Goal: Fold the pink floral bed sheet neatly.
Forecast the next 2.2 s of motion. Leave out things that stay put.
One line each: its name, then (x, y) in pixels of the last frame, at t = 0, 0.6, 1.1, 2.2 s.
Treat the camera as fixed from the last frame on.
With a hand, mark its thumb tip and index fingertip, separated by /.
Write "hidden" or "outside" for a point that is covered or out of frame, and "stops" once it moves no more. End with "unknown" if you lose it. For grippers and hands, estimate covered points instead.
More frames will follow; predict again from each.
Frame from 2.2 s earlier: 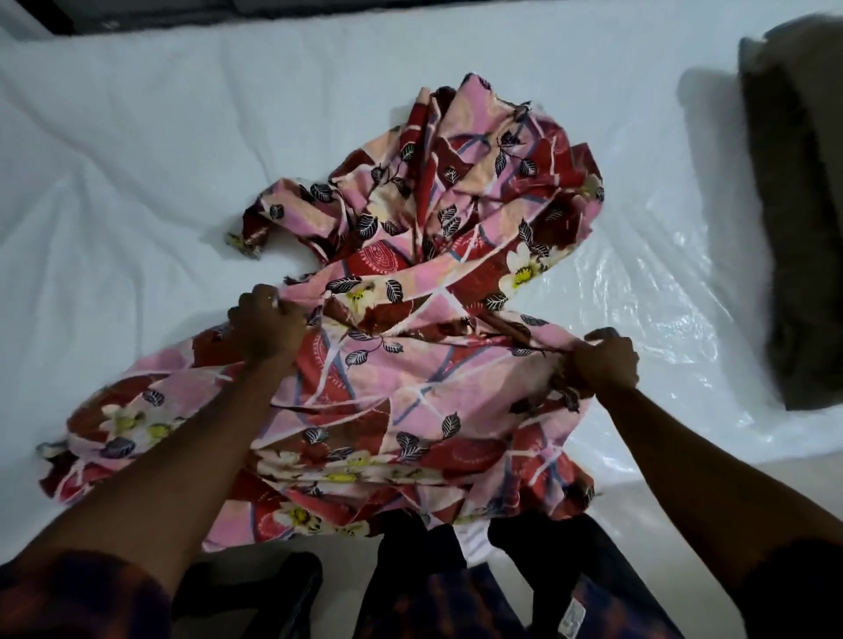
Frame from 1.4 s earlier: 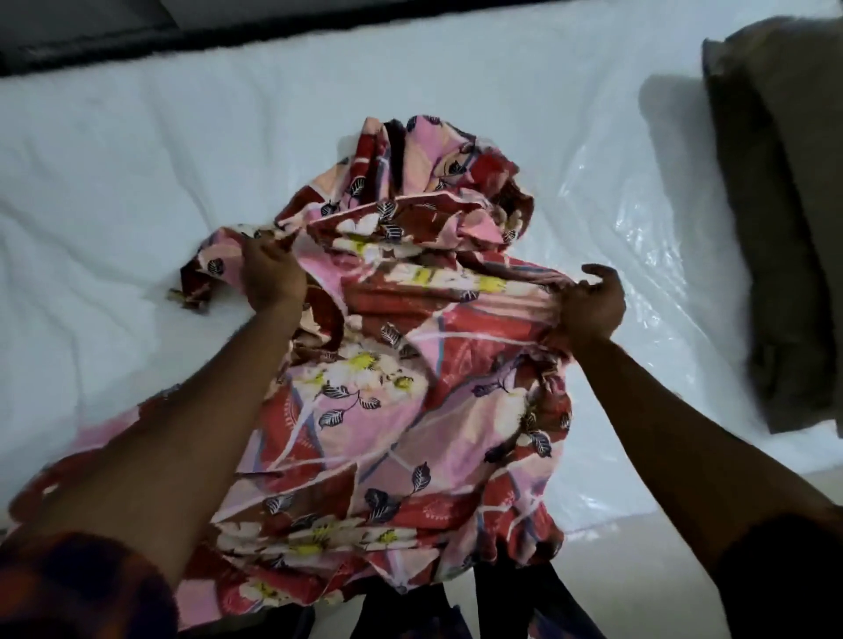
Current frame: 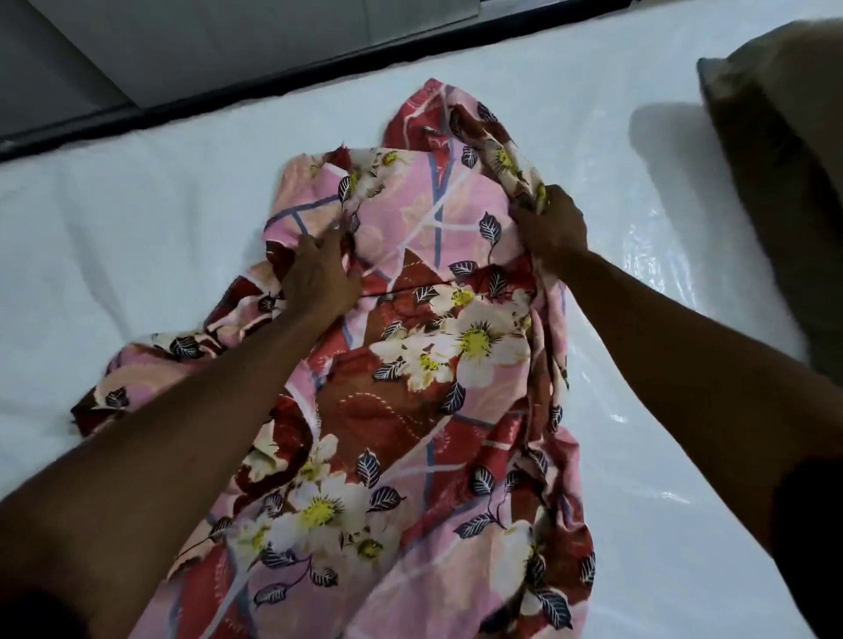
pink floral bed sheet: (395, 408) (387, 422) (356, 467) (222, 429)
left hand: (357, 268)/(339, 235) (264, 265)/(257, 251) (127, 384)/(131, 399) (79, 347)/(22, 346)
right hand: (514, 206)/(535, 200) (468, 225)/(471, 196) (207, 349)/(186, 294) (24, 171)/(38, 146)

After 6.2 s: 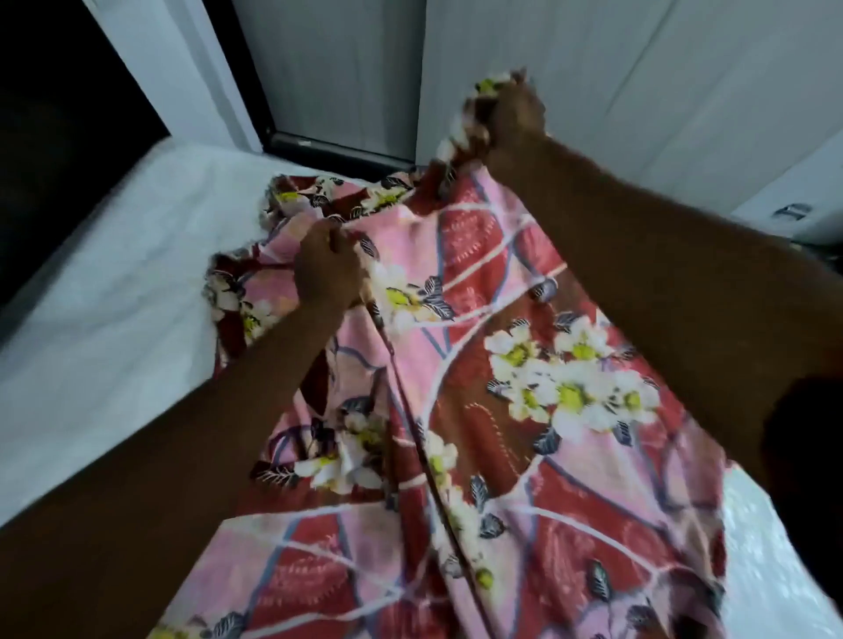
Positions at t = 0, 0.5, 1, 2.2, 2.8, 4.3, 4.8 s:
pink floral bed sheet: (468, 422) (416, 408) (369, 396) (336, 466) (341, 503) (324, 596) outside

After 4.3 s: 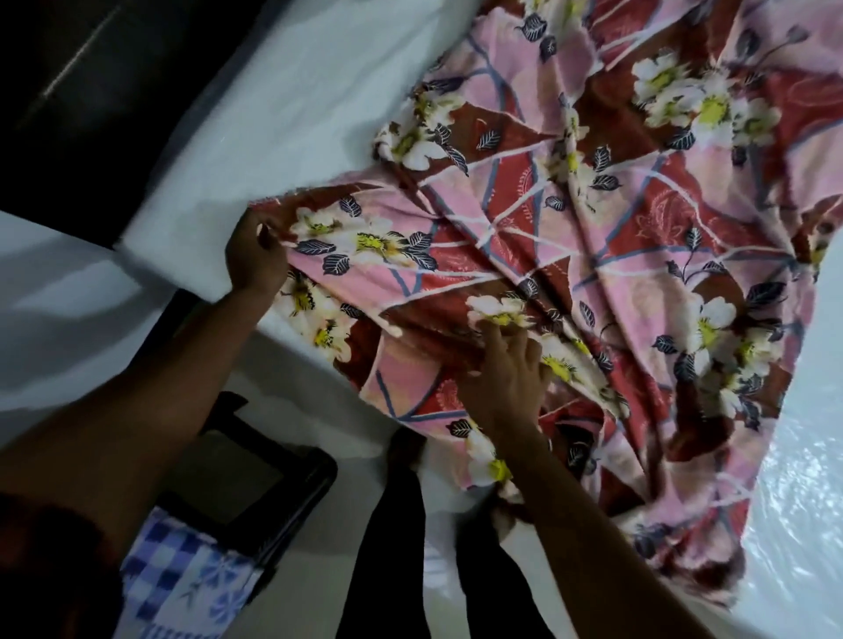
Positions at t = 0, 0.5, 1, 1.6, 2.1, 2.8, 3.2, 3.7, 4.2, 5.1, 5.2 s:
pink floral bed sheet: (593, 224) (547, 248) (560, 283) (542, 300) (542, 305) (606, 336) (639, 362) (669, 386) (659, 396) (690, 394) (667, 373)
left hand: (266, 243)/(279, 232) (187, 292)/(192, 272) (260, 306)/(201, 300) (234, 346)/(249, 342) (285, 397)/(256, 389) (605, 544)/(592, 480) (580, 547)/(593, 483) (651, 562)/(677, 523) (651, 595)/(667, 551) (689, 619)/(695, 606) (670, 620)/(678, 596)
right hand: (469, 378)/(485, 335) (398, 463)/(382, 428) (519, 493)/(543, 448) (500, 534)/(486, 511) (526, 576)/(519, 530) (746, 629)/(741, 610) outside outside outside (764, 583)/(762, 547) (762, 497)/(758, 465)

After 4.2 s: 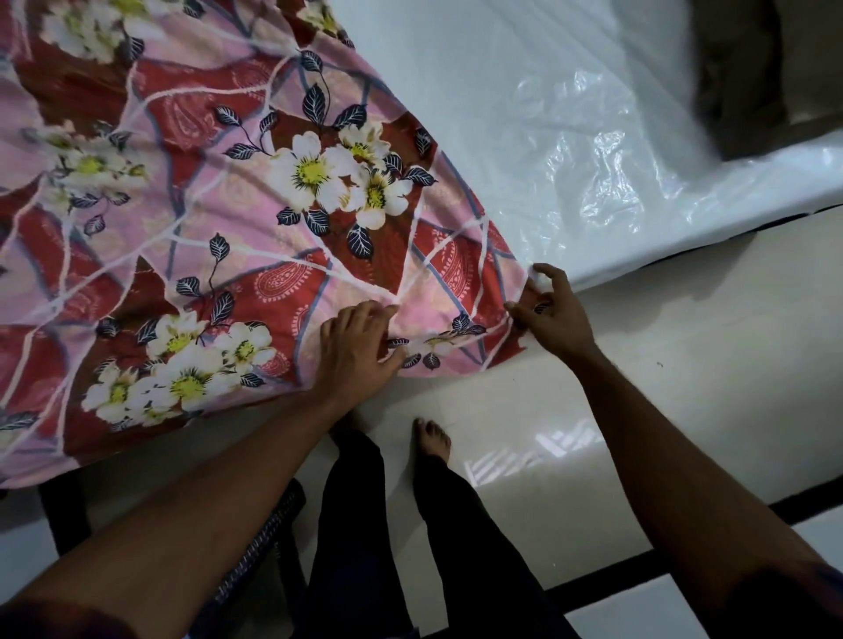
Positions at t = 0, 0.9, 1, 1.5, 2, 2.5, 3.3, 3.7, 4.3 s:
pink floral bed sheet: (217, 224) (71, 221) (76, 220) (75, 235) (79, 257) (78, 262) (48, 225) outside outside
left hand: (402, 348)/(392, 309) (345, 346)/(353, 332) (341, 359)/(341, 338) (280, 333)/(306, 346) (292, 335)/(313, 335) (288, 340)/(307, 337) (154, 347)/(148, 363) outside outside
right hand: (508, 305)/(532, 275) (324, 277)/(345, 251) (273, 225)/(305, 200) (273, 273)/(311, 242) (357, 311)/(343, 286) (322, 318)/(339, 280) (220, 147)/(245, 130) unknown

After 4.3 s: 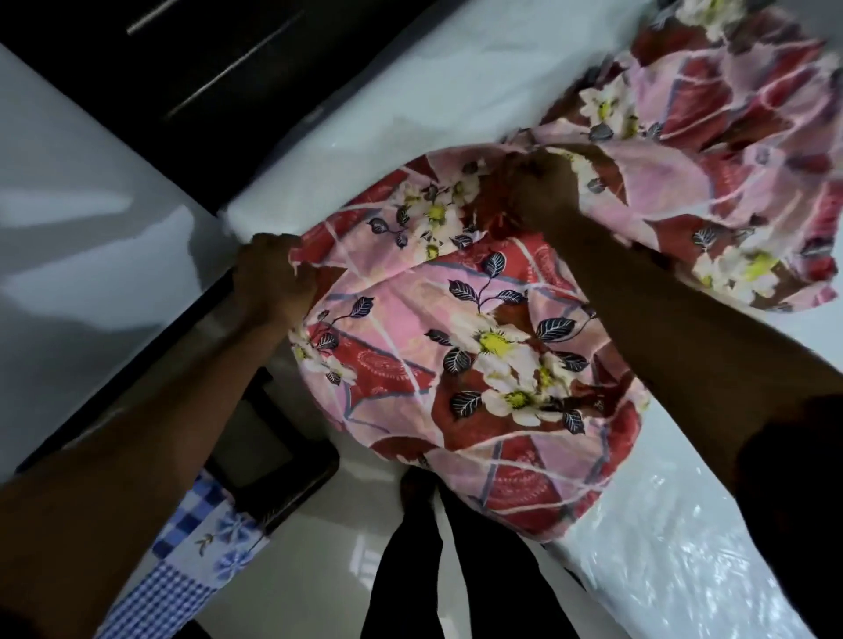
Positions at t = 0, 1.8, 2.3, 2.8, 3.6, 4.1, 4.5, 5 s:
pink floral bed sheet: (527, 270) (621, 174) (621, 190) (621, 194) (633, 193) (612, 202) (631, 210) (593, 239)
left hand: (309, 263)/(298, 253) (626, 17)/(615, 28) (745, 96)/(752, 77) (776, 1)/outside (747, 41)/(754, 7) (715, 81)/(718, 52) (612, 204)/(614, 171) (500, 235)/(507, 209)
right hand: (511, 168)/(508, 175) outside outside outside outside (812, 157)/(838, 157) (661, 268)/(688, 257) (584, 332)/(608, 312)

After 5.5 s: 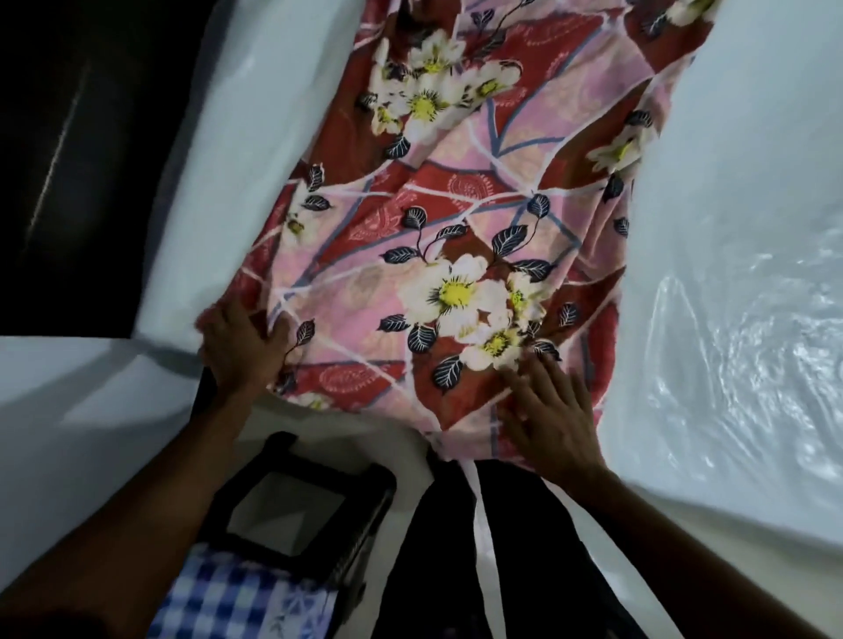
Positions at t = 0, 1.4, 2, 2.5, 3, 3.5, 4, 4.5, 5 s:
pink floral bed sheet: (461, 198) (428, 263) (437, 291) (532, 406) (563, 555) (568, 621) (613, 361) (585, 170) (546, 136)
left hand: (285, 323)/(237, 298) (266, 374)/(284, 376) (288, 424)/(290, 404) (416, 604)/(403, 548) outside outside (384, 402)/(313, 382) outside (469, 155)/(473, 136)
right hand: (504, 410)/(509, 366) (495, 444)/(496, 430) (505, 502)/(499, 461) (686, 597)/(694, 551) outside outside outside outside (655, 163)/(651, 145)

